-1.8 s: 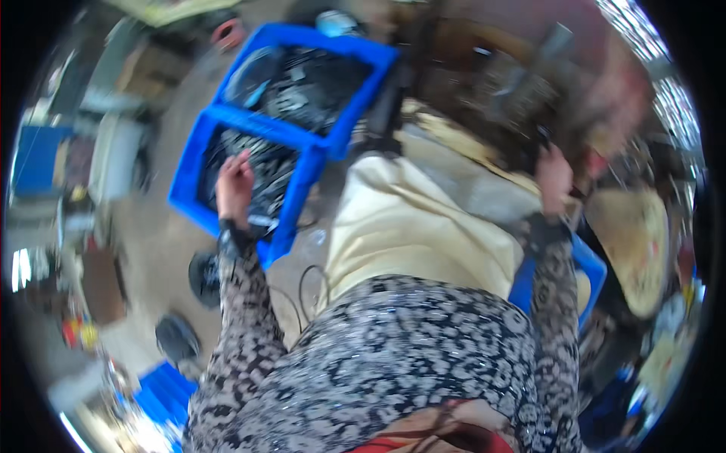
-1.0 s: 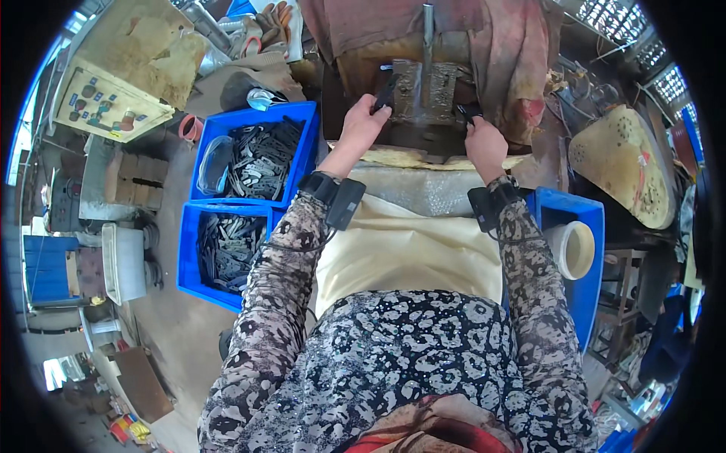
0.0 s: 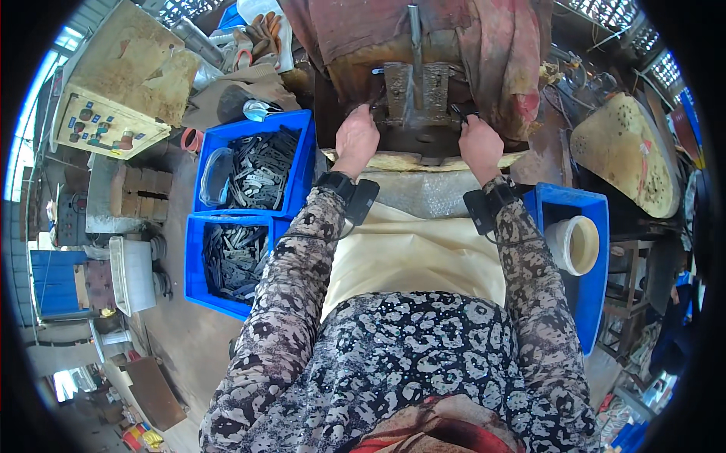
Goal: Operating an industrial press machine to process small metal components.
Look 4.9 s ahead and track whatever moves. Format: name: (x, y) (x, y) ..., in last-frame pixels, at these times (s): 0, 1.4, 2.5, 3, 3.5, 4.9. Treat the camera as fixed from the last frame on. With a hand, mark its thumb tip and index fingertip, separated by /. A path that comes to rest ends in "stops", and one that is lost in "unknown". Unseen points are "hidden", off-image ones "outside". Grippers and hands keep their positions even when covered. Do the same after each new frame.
hinged metal clamp plate with lever handle: (417, 68) (417, 68) (433, 71) (431, 70) (427, 71) (421, 76)
bunch of dark metal strips: (462, 116) (461, 115) (412, 0) outside outside (409, 4)
left hand: (370, 116)/(370, 111) (367, 125)/(375, 108) (379, 131)/(383, 111) stops
right hand: (465, 127)/(470, 126) (466, 125)/(471, 122) (409, 6)/(423, 4) (408, 6)/(421, 5) stops

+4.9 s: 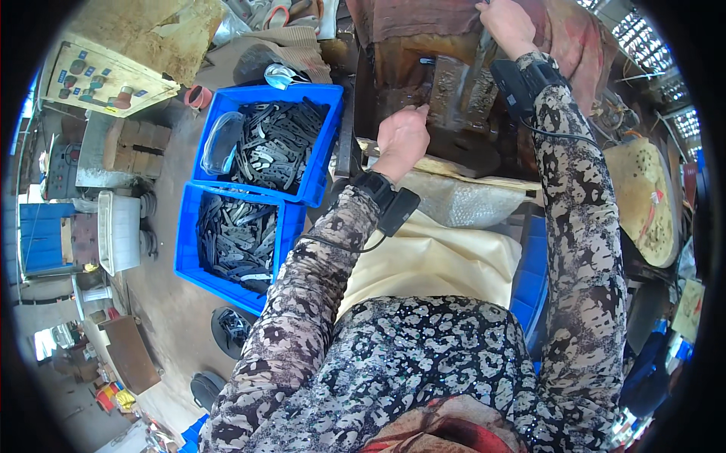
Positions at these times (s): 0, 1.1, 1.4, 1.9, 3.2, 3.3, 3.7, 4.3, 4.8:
hinged metal clamp plate with lever handle: (471, 77) (468, 73) (483, 93) (473, 151) (469, 155) (469, 155) (469, 155) (469, 155) (473, 139)
bunch of dark metal strips: (485, 3) outside (513, 53) (466, 217) (502, 142) (502, 145) (504, 180) (477, 223) (501, 197)
left hand: (416, 124)/(425, 110) (414, 124)/(425, 108) (414, 116)/(425, 98) (418, 109)/(419, 113) (427, 131)/(444, 100) (419, 114)/(429, 92) (426, 108)/(439, 104) (429, 116)/(443, 114) (378, 85)/(387, 76)
right hand: (481, 6)/(493, 8) (476, 6)/(486, 5) (496, 49)/(509, 47) (471, 221)/(474, 208) (498, 139)/(495, 130) (500, 143)/(496, 132) (499, 180)/(491, 172) (460, 231)/(463, 210) (485, 192)/(491, 174)

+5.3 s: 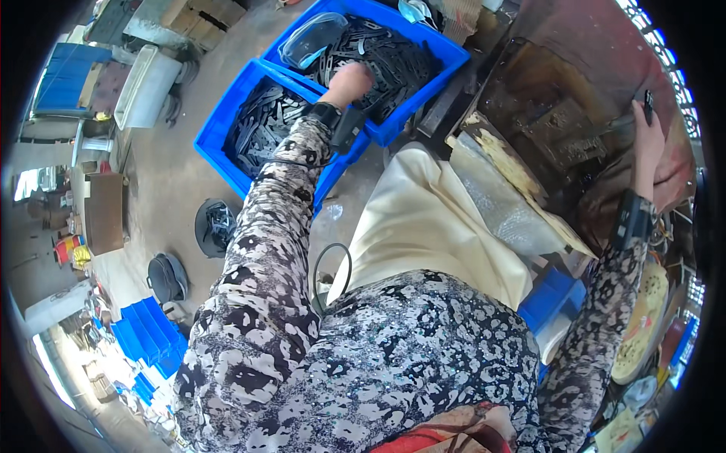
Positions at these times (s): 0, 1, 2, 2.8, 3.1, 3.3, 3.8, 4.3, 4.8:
bunch of dark metal strips: (649, 109) (590, 201) (568, 210) (566, 268) (519, 359) (485, 363) (541, 372) (553, 330) (478, 355)
flat dark metal strip: hidden (474, 56) hidden hidden (580, 139) (564, 129) (558, 135) (560, 144) (555, 138)
left hand: (367, 80)/(367, 81) (458, 76)/(473, 55) (574, 193)/(570, 195) (565, 220)/(566, 218) (554, 147)/(565, 147) (539, 135)/(553, 136) (530, 142)/(546, 142) (533, 150)/(549, 151) (530, 140)/(543, 143)
right hand: (637, 101)/(641, 103) (590, 200)/(588, 182) (556, 229)/(547, 222) (551, 287)/(543, 282) (508, 362)/(502, 364) (480, 368)/(476, 369) (529, 378)/(526, 379) (549, 340)/(547, 339) (477, 355)/(472, 351)

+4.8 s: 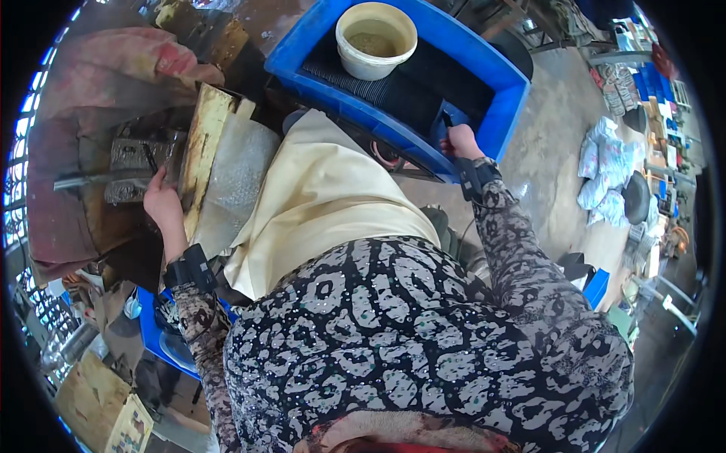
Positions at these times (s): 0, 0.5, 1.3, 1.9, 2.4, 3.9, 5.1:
hinged metal clamp plate with lever handle: (119, 176) (119, 176) (119, 176) (119, 176) (116, 162) stops
flat dark metal strip: (151, 160) (150, 162) (163, 157) (137, 211) (144, 215) stops
left hand: (165, 188)/(163, 167) (165, 189)/(162, 169) (166, 182)/(163, 162) (156, 228)/(153, 216) (160, 227)/(160, 222) stops
right hand: (449, 126)/(443, 133) (433, 126)/(437, 133) (398, 26)/(397, 28) (68, 154)/(75, 123) (55, 179)/(61, 150) (58, 170)/(63, 146) (57, 172)/(63, 148)

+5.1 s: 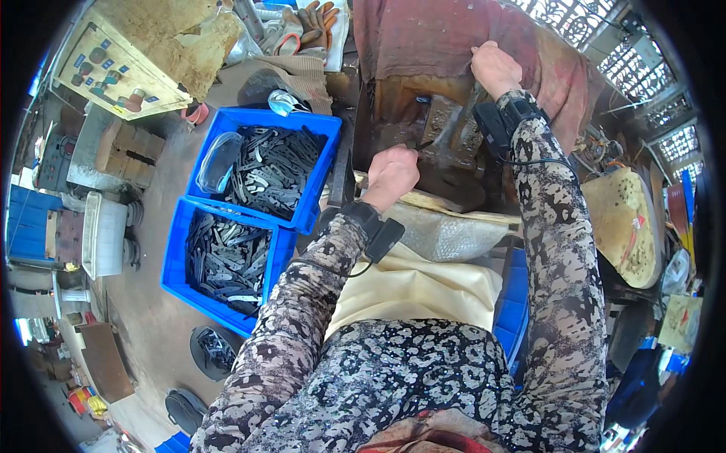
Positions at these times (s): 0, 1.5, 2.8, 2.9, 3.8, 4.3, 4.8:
hinged metal clamp plate with lever handle: (465, 113) (467, 112) (457, 190) stops
flat dark metal strip: (420, 147) (417, 142) (421, 139) (436, 132) (437, 148) (442, 156) hidden
left hand: (409, 164)/(412, 164) (408, 162)/(410, 160) (411, 150)/(407, 150) (416, 148)/(410, 150) (416, 146)/(430, 143) (417, 151)/(435, 150) (420, 153)/(434, 146)
right hand: (473, 47)/(488, 55) (473, 48)/(488, 56) (452, 243)/(461, 225) (469, 216)/(475, 204) (446, 262)/(452, 240) (447, 261)/(449, 244) (456, 252)/(456, 239)

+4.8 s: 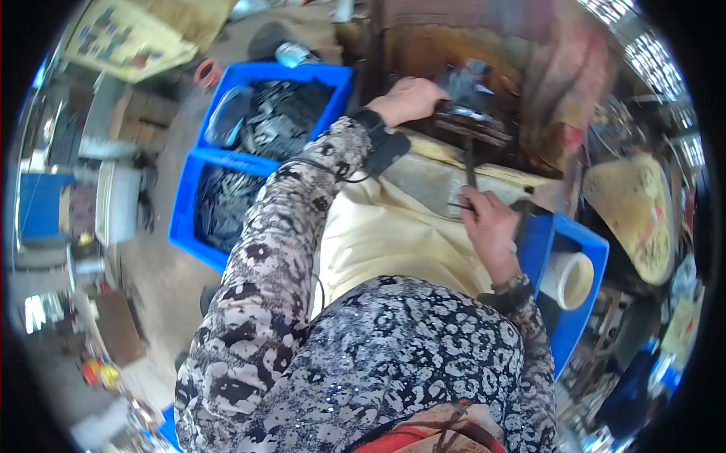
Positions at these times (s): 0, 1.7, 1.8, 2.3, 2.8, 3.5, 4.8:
hinged metal clamp plate with lever handle: (470, 134) (475, 70) stops
flat dark metal strip: (462, 206) (526, 118) (526, 120) (526, 117) (517, 115) (519, 121) (510, 116)
flat dark metal strip: hidden hidden hidden hidden hidden (223, 182) (264, 126)
left hand: (432, 103)/(447, 98) (256, 193)/(257, 192) (258, 191)/(258, 191) (229, 189)/(227, 189) (241, 211)/(235, 202) (226, 191)/(225, 188) (268, 135)/(268, 136)
right hand: (466, 205)/(466, 191) (524, 124)/(529, 121) (523, 126)/(528, 123) (522, 123)/(524, 123) (510, 124)/(507, 125) (512, 129)/(508, 126) (509, 127)/(512, 129)

